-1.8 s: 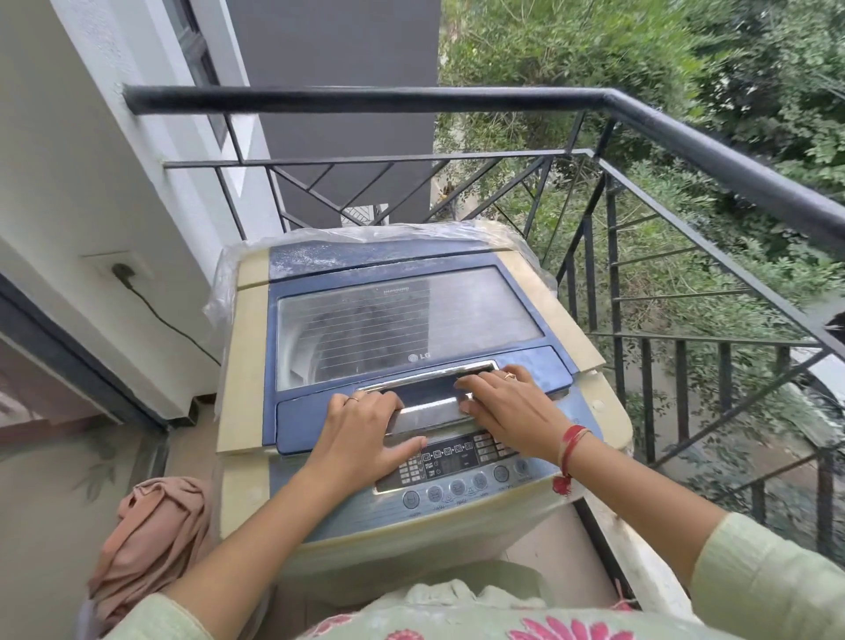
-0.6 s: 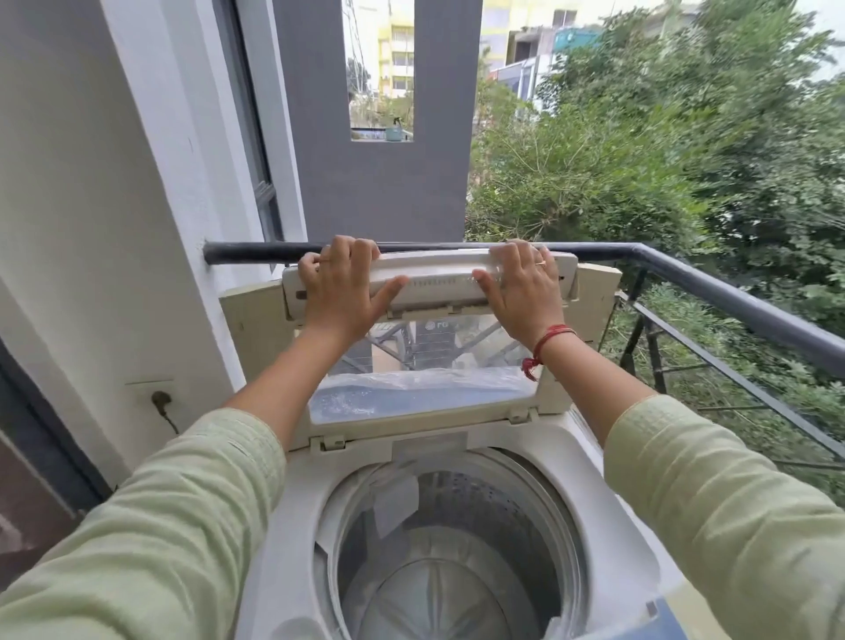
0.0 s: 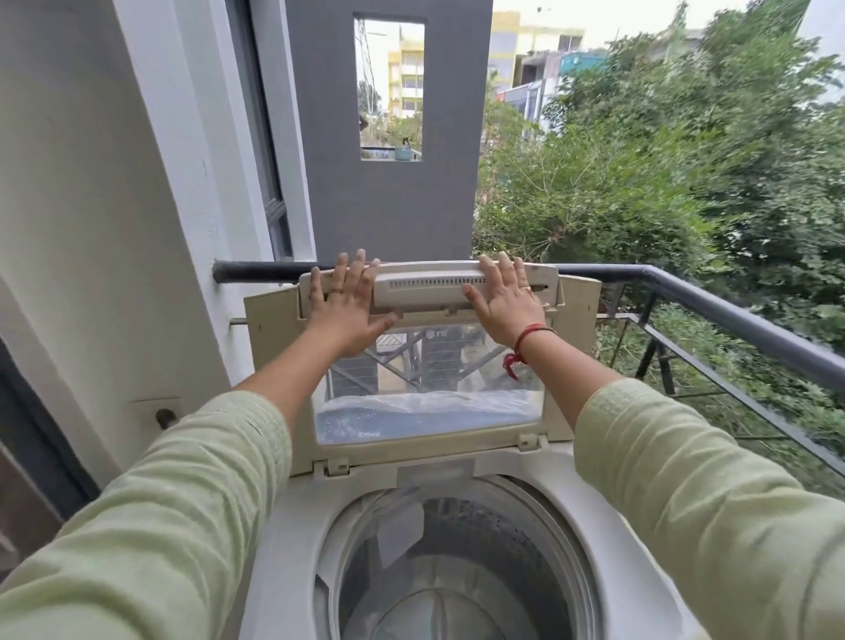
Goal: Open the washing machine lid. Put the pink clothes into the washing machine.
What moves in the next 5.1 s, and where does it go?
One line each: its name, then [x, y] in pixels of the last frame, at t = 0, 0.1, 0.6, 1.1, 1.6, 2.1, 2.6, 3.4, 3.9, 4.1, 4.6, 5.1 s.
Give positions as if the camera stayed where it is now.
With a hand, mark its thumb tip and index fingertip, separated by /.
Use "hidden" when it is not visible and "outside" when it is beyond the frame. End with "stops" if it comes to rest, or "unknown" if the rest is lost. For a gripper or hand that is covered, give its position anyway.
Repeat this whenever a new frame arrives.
washing machine lid: [426, 369] [428, 371] [430, 363] [472, 335] stops
left hand: [398, 314]/[372, 259] [398, 321]/[371, 258] [378, 354]/[357, 290] [393, 366]/[383, 303] [363, 548]/[335, 486] outside outside outside outside outside outside outside
right hand: [466, 290]/[483, 260] [465, 297]/[486, 260] [475, 313]/[498, 262] [464, 360]/[486, 301] [464, 500]/[476, 442] outside/[402, 635] outside outside outside outside outside/[60, 598] [71, 403]/[106, 417]

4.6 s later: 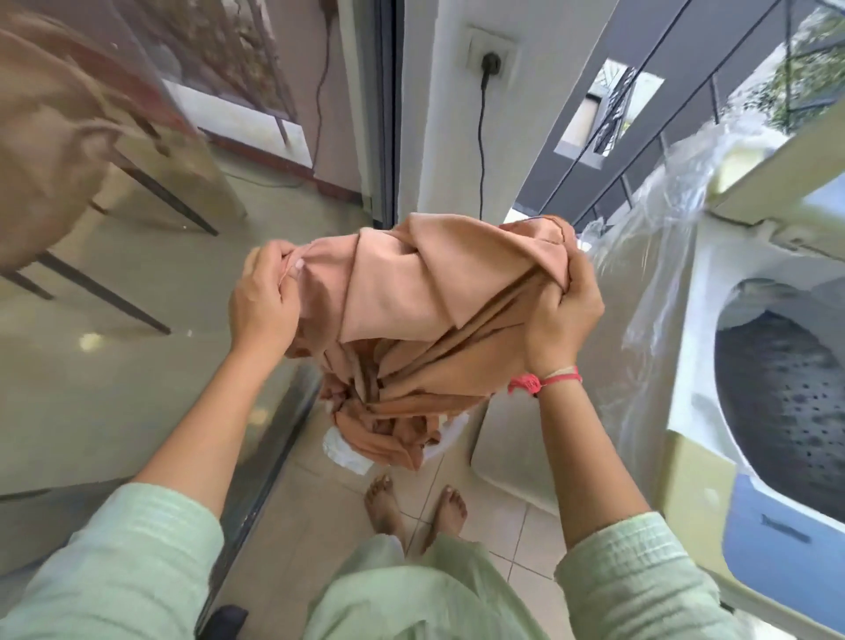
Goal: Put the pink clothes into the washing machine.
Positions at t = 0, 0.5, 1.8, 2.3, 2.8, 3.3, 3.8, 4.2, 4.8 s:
pink cloth: [416, 317] [459, 286] outside [824, 488] [837, 477] outside outside [749, 368] [812, 372]
left hand: [289, 260]/[289, 254] [174, 24]/[188, 27] [686, 175]/[661, 177] [709, 373]/[641, 260] [638, 427]/[559, 314] outside [652, 415]/[699, 324] [600, 388]/[600, 322] outside
right hand: [562, 278]/[556, 238] outside outside [781, 399]/[798, 276] outside outside [831, 417]/outside [787, 405]/[782, 390] outside

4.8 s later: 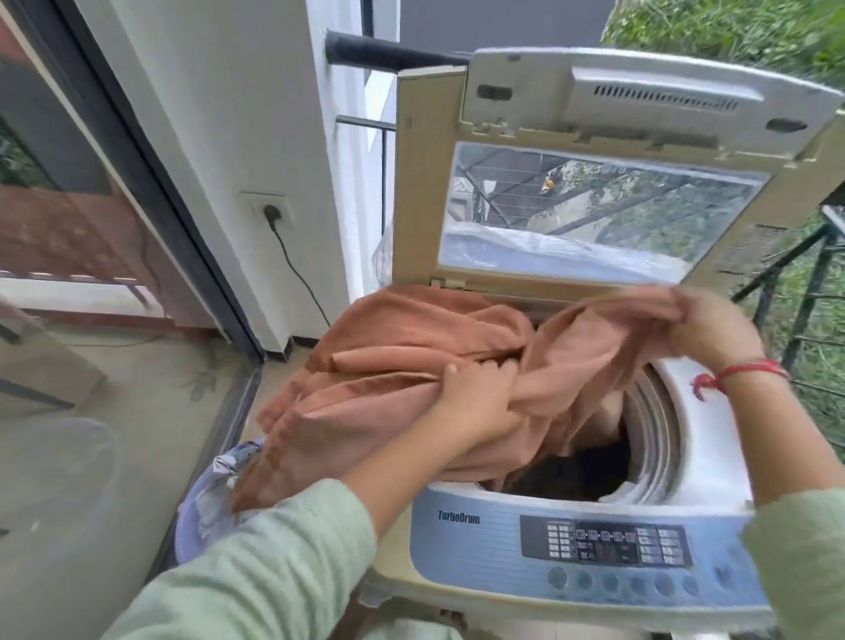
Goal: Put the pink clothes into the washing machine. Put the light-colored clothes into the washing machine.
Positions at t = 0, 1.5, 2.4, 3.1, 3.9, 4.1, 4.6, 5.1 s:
pink cloth: [436, 383] [421, 358] [519, 380] [496, 434] stops
left hand: [516, 428]/[505, 394] [409, 376]/[396, 323] [469, 363]/[471, 352] [410, 349]/[407, 319] [165, 541]/[149, 525] [133, 569]/[124, 555] [175, 536]/[177, 513] [224, 511]/[219, 490]
right hand: [663, 349]/[660, 329] [420, 386]/[422, 315] [617, 405]/[608, 371] [493, 375]/[493, 365] [323, 420]/[312, 412] [227, 493]/[222, 481] [258, 501]/[270, 475] [289, 479]/[287, 471]

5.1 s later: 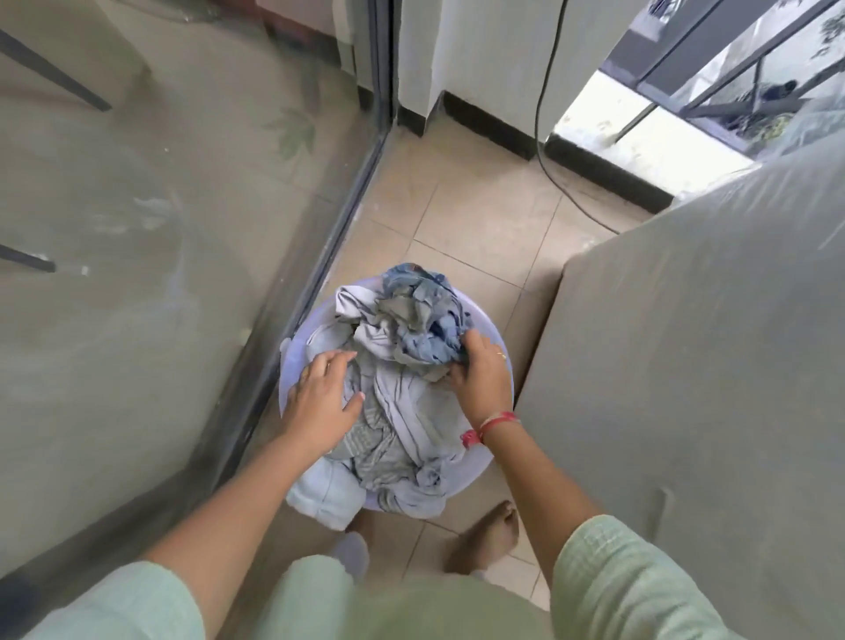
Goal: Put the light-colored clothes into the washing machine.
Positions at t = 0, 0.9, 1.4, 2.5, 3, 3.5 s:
light grey sheet: [389, 422] [389, 422] [409, 401] [548, 456] hidden hidden
blue garment: [429, 317] [481, 337] [510, 366] hidden hidden hidden
left hand: [359, 389]/[350, 348] [320, 457]/[304, 403] [350, 463]/[339, 410] [429, 533]/[324, 342] unknown
right hand: [461, 366]/[461, 352] [452, 392]/[457, 367] [458, 445]/[446, 439] unknown

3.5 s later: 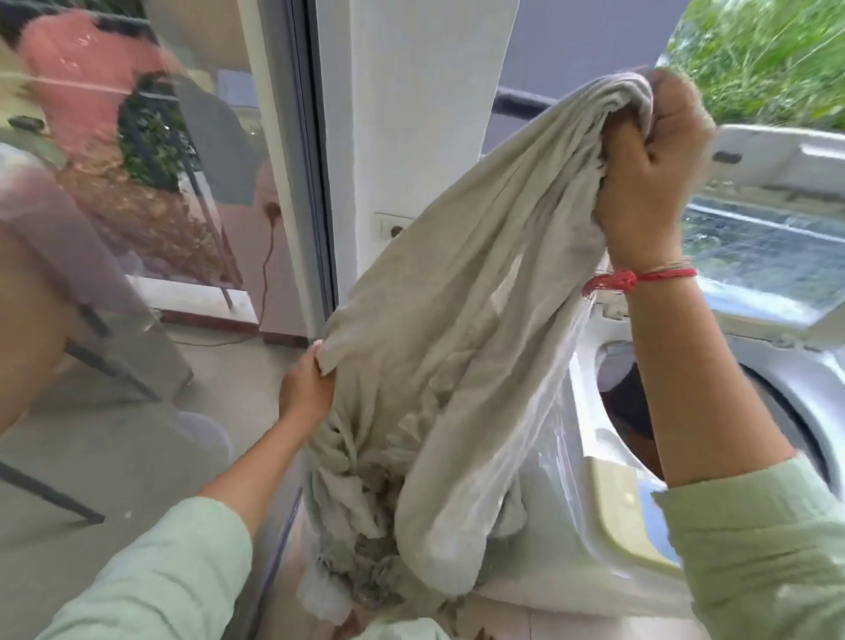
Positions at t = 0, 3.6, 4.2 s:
light grey sheet: [456, 369] [726, 333] [557, 414]
left hand: [326, 352]/[325, 345] [657, 250]/[633, 269] [531, 337]/[519, 323]
right hand: [622, 109]/[605, 119] outside [691, 338]/[691, 321]

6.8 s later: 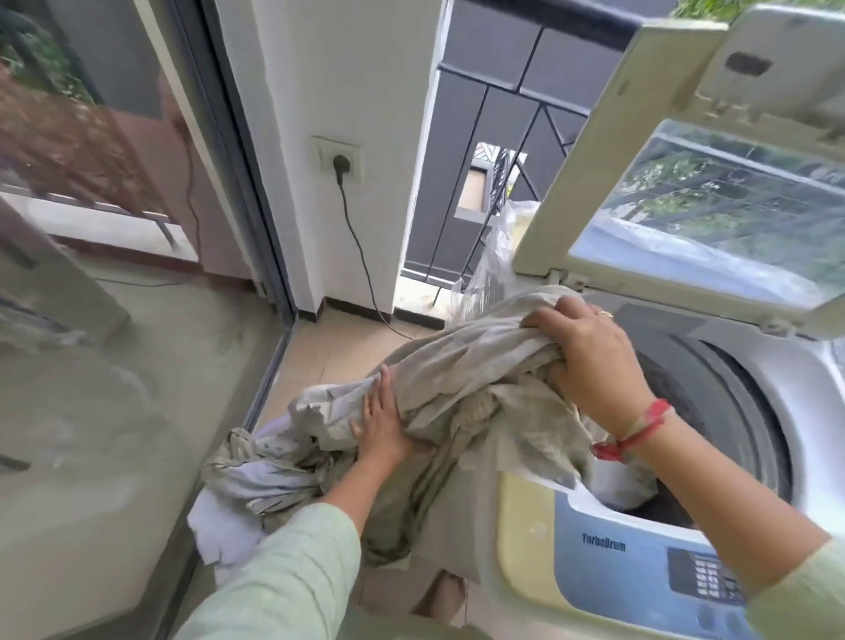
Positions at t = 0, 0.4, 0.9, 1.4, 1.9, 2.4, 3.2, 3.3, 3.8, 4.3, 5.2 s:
light grey sheet: [442, 402] [601, 295] [529, 399] [454, 385] [537, 325] [555, 350] [496, 379] [513, 378] [635, 339] [570, 389] [646, 378]
left hand: [438, 432]/[392, 366] [480, 259]/[499, 223] [587, 368]/[594, 326] [429, 414]/[408, 323] [446, 292]/[470, 252] [654, 438]/[667, 384] [462, 364]/[453, 347] [471, 352]/[460, 335] [693, 385]/[716, 327] [566, 403]/[494, 317] [606, 355]/[627, 312]
right hand: [556, 357]/[536, 324] outside [708, 440]/[719, 416] [489, 374]/[517, 301] [653, 329]/[645, 271] [743, 434]/[747, 401] [571, 383]/[561, 356] [590, 380]/[595, 367] outside [584, 391]/[605, 335] [816, 432]/[810, 403]

